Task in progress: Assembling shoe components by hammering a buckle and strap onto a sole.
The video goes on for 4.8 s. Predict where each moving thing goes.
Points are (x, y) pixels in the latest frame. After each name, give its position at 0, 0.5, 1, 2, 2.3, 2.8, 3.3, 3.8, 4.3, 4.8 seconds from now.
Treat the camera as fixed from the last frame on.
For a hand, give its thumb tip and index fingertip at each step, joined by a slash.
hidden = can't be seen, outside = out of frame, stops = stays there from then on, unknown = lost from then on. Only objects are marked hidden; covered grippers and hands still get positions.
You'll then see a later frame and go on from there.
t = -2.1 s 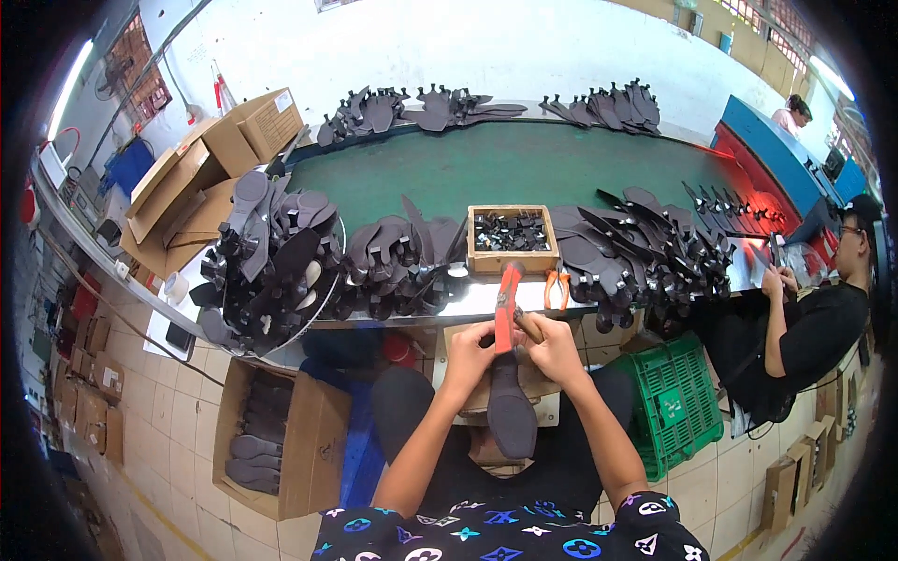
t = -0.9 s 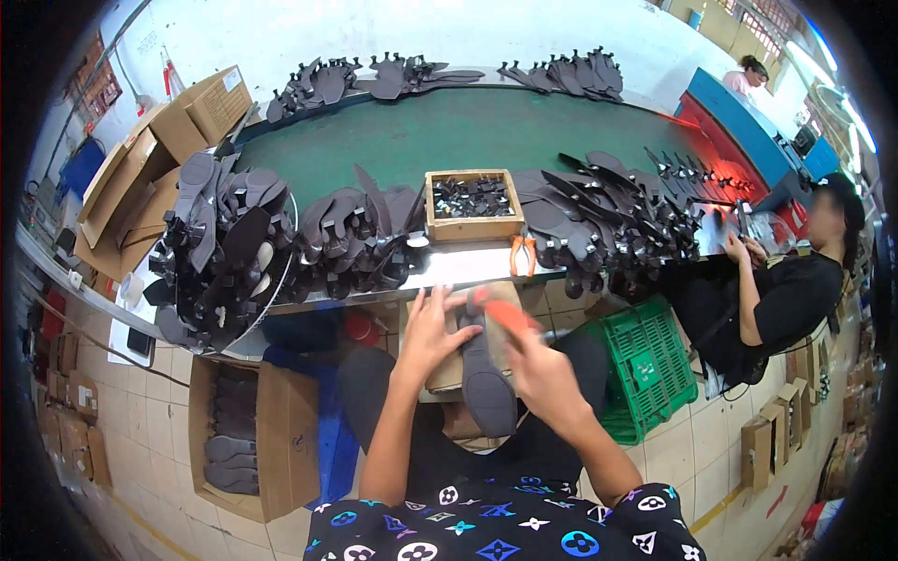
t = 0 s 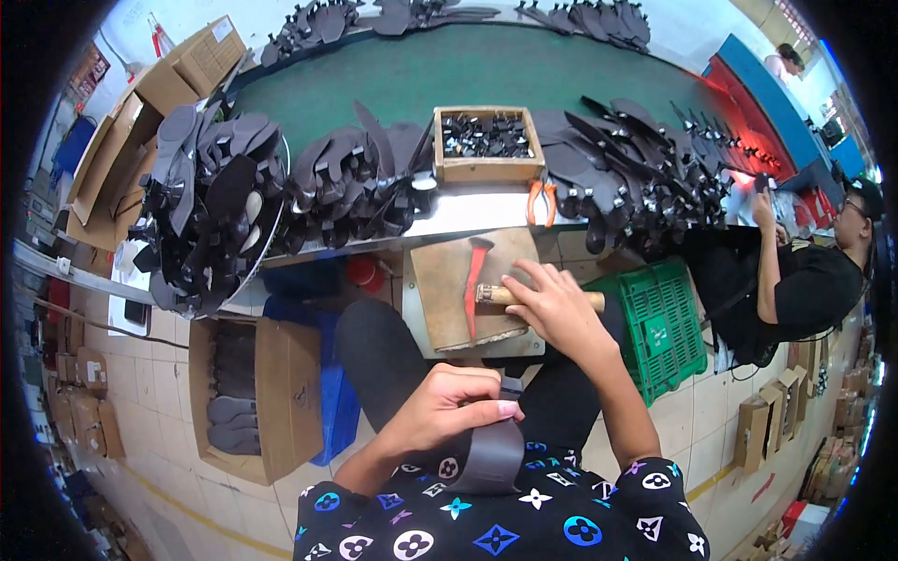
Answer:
red-headed hammer with wooden handle: (502, 295) (496, 303) (496, 303) (496, 303) (496, 303) (496, 303) (494, 298) (616, 376) (611, 346) (645, 336)
dark gray heeled shoe sole: (494, 446) (515, 456) (271, 113) hidden hidden hidden hidden hidden hidden hidden
dark gray heeled shoe sole: hidden hidden hidden hidden hidden (655, 130) (454, 287) (492, 315) stops
left hand: (508, 411)/(515, 414) (527, 421)/(540, 426) (263, 144)/(247, 159) (560, 300)/(563, 267) (565, 300)/(575, 256) (488, 334)/(493, 303) (444, 313)/(440, 300) (483, 274)/(461, 239) (444, 135)/(444, 135) (442, 137)/(441, 138)
right hand: (516, 305)/(509, 276) (551, 396)/(504, 404) (610, 309)/(595, 290) (519, 338)/(518, 313) (604, 230)/(594, 225) (643, 148)/(646, 144) (523, 306)/(548, 252) (599, 384)/(597, 386) (593, 353)/(590, 362) (621, 320)/(608, 321)

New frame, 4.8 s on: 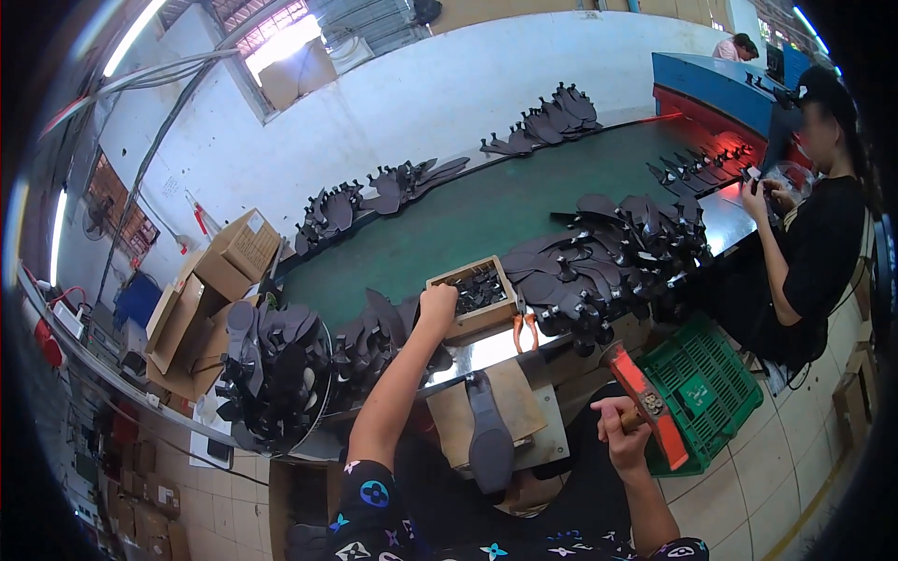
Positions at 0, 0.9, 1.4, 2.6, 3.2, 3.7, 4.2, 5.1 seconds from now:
red-headed hammer with wooden handle: (641, 411) (613, 400) (571, 401) (487, 346) (502, 367) (480, 359) (481, 368) (494, 392)
dark gray heeled shoe sole: (487, 432) (487, 432) (487, 432) (503, 447) (491, 450) (505, 449) stops
small black heel tip: hidden (456, 298) (512, 417) (489, 386) (495, 405) (491, 387) (490, 385) (489, 394)
left hand: (445, 298)/(445, 299) (461, 299)/(459, 294) (496, 437)/(461, 390) (493, 393)/(485, 380) (490, 414)/(483, 397) (491, 400)/(483, 384) (490, 396)/(487, 383) (495, 408)/(464, 373)
right hand: (605, 407)/(596, 411) (588, 410)/(579, 409) (524, 420)/(513, 405) (490, 378)/(488, 367) (493, 406)/(495, 401) (490, 388)/(489, 378) (491, 387)/(494, 376) (521, 422)/(514, 408)

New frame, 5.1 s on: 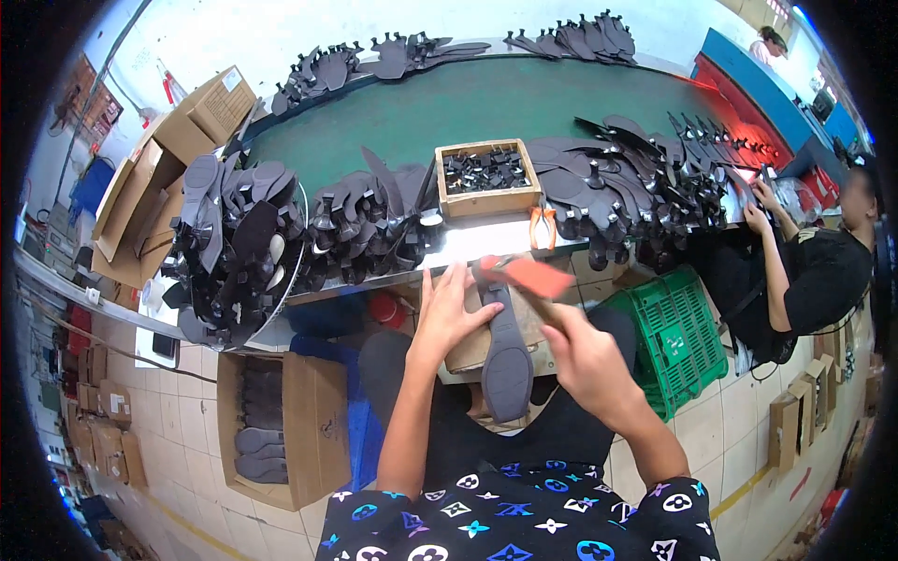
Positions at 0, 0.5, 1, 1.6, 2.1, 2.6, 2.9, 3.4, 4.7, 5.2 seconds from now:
red-headed hammer with wooden handle: (532, 288) (554, 279) (504, 320) (504, 320) (504, 320) (504, 320) (504, 320) (504, 320) (574, 326) (605, 368)
dark gray heeled shoe sole: (505, 358) (514, 363) (531, 453) (547, 466) (549, 466) (554, 458) (539, 420) (356, 210) (388, 205) (388, 205)
small black heel tip: (495, 288) (511, 300) (541, 390) (562, 406) (570, 405) hidden hidden hidden hidden hidden
left hand: (499, 306)/(468, 258) (505, 313)/(505, 295) (536, 413)/(547, 413) (554, 427)/(569, 436) (560, 425)/(572, 437) (563, 409)/(568, 420) (542, 427)/(554, 402) (328, 210)/(321, 207) (479, 305)/(444, 279) (472, 163)/(464, 150)
right hand: (553, 329)/(547, 311) (558, 320)/(561, 290) (548, 386)/(517, 359) (586, 389)/(547, 414) (599, 391)/(553, 409) (571, 401)/(556, 392) (609, 344)/(606, 337) (649, 314)/(647, 302) (574, 358)/(582, 367) (582, 375)/(576, 379)

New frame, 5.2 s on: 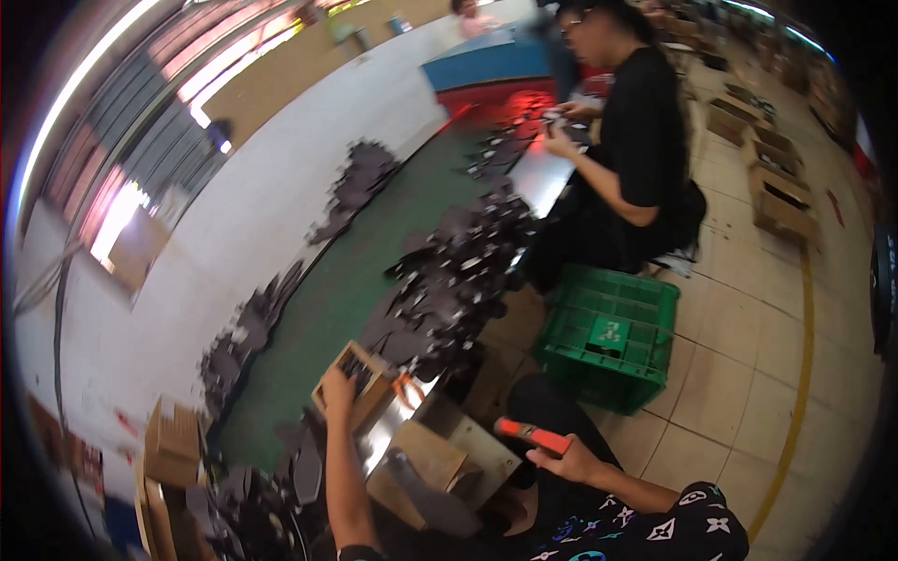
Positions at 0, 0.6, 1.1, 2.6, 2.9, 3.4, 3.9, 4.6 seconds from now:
red-headed hammer with wooden handle: (539, 439) (550, 422) (536, 437) (540, 432) (500, 415) (437, 425) (435, 428) (392, 445)
dark gray heeled shoe sole: (428, 498) (428, 498) (428, 498) (428, 498) (428, 498) (428, 498) (437, 499) (452, 497)
small black heel tip: hidden hidden hidden hidden hidden (437, 453) (434, 460) (398, 465)
left hand: (352, 376)/(340, 371) (344, 396)/(340, 390) (354, 392)/(350, 390) (344, 382)/(341, 378) (360, 402)/(361, 388) (429, 461)/(421, 448) (392, 457)/(369, 447) (404, 463)/(397, 457)
right hand: (530, 456)/(535, 458) (538, 441)/(541, 443) (528, 451)/(531, 450) (531, 447)/(530, 440) (491, 432)/(489, 430) (439, 455)/(432, 443) (443, 466)/(437, 456) (405, 469)/(406, 458)

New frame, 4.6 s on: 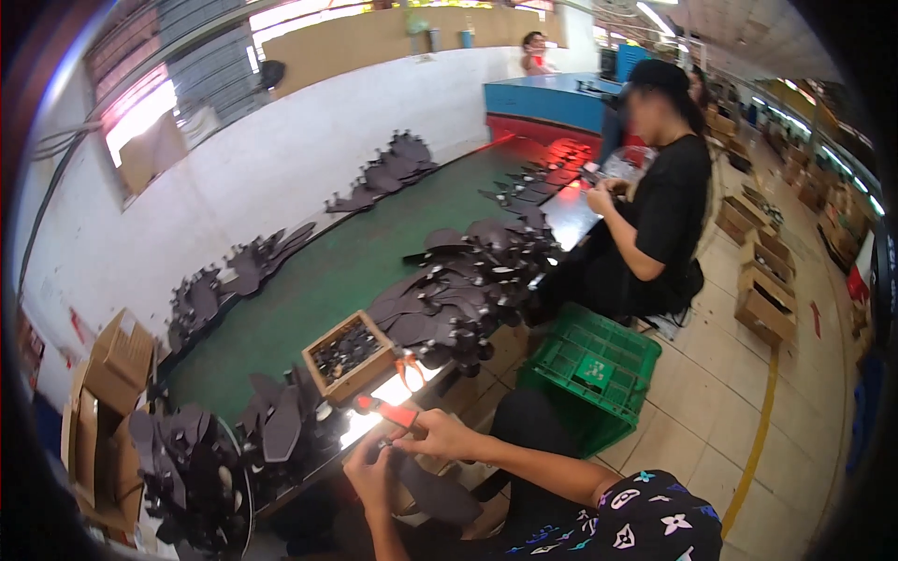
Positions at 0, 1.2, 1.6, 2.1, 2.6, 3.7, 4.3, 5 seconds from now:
red-headed hammer with wooden handle: (397, 417) (417, 425) (411, 433) (428, 431) (412, 433) (420, 454) stops
dark gray heeled shoe sole: (428, 488) (446, 481) (448, 481) (446, 484) (446, 489) (503, 554) (532, 521) (601, 375)
small black heel tip: (384, 443) (397, 440) (395, 442) (394, 445) hidden (495, 506) hidden hidden
left hand: (387, 444)/(381, 436) (397, 446)/(394, 434) (404, 452)/(395, 436) (417, 465)/(355, 439) (404, 466)/(398, 453) (493, 523)/(514, 530) (503, 490)/(504, 492) (516, 433)/(498, 407)
right hand: (399, 446)/(398, 436) (424, 454)/(421, 434) (435, 458)/(434, 443) (428, 465)/(419, 448) (426, 449)/(432, 437) (489, 490)/(474, 516) (495, 485)/(473, 487) (610, 356)/(607, 353)

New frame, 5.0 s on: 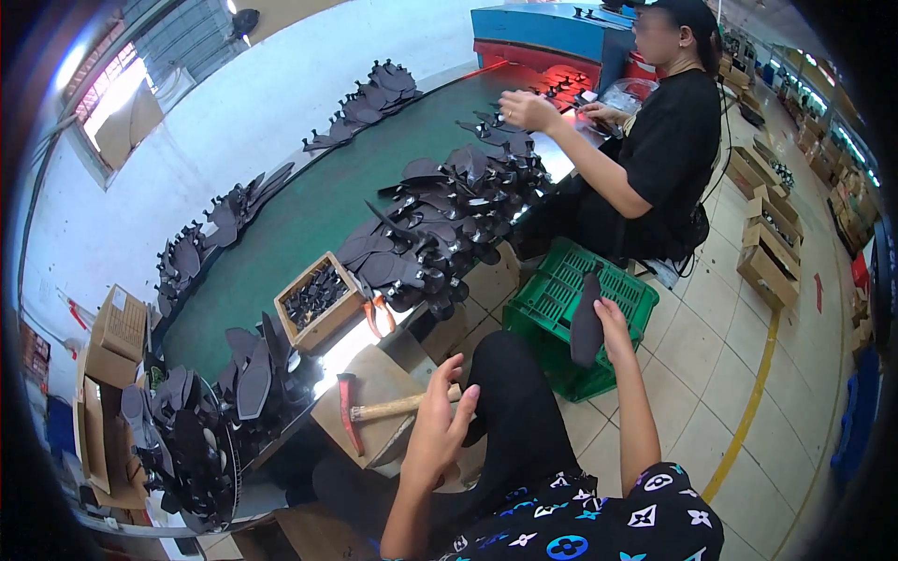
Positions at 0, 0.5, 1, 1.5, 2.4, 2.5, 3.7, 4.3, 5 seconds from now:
red-headed hammer with wooden handle: (379, 410) (379, 410) (379, 410) (445, 389) (568, 342) (561, 340) (395, 345) (341, 364) (332, 358)
dark gray heeled shoe sole: hidden hidden (487, 169) (281, 422) (374, 442) (374, 442) (374, 442) (402, 446) (406, 443)
small black heel tip: hidden hidden hidden hidden hidden hidden (365, 410) (352, 392) (357, 394)
left hand: (478, 391)/(462, 361) (434, 409)/(422, 381) (382, 402)/(370, 374) (301, 393)/(273, 377) (321, 318)/(314, 307) (315, 294)/(313, 290) (356, 420)/(336, 409) (362, 400)/(349, 390) (361, 404)/(352, 392)
right hand: (597, 302)/(595, 298) (494, 160)/(500, 156) (486, 173)/(489, 166) (322, 430)/(287, 403) (539, 369)/(553, 387) (535, 367)/(548, 386) (374, 418)/(367, 400) (353, 388)/(348, 376) (365, 394)/(364, 384)

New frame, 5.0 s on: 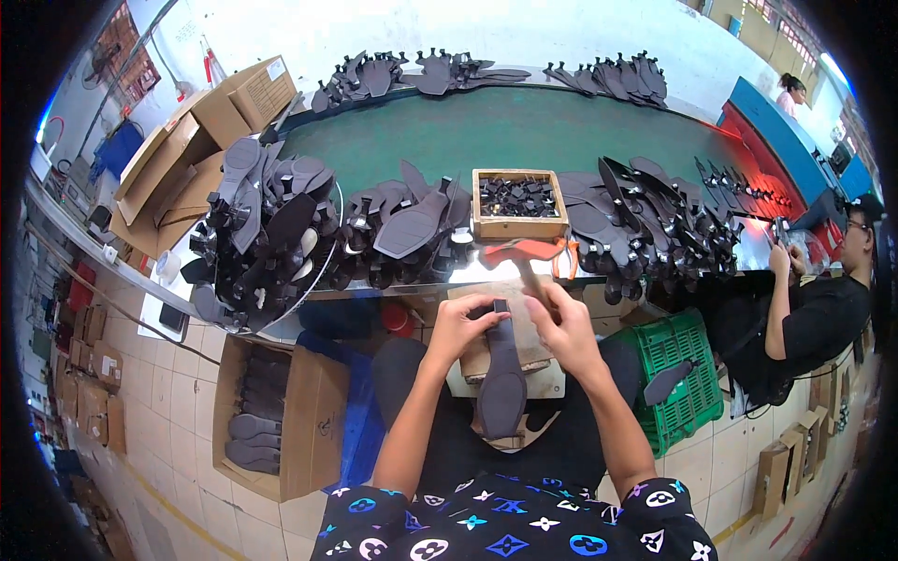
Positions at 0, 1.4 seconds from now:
red-headed hammer with wooden handle: (522, 261) (560, 331)
right hand: (527, 313)/(528, 304) (551, 363)/(557, 344)

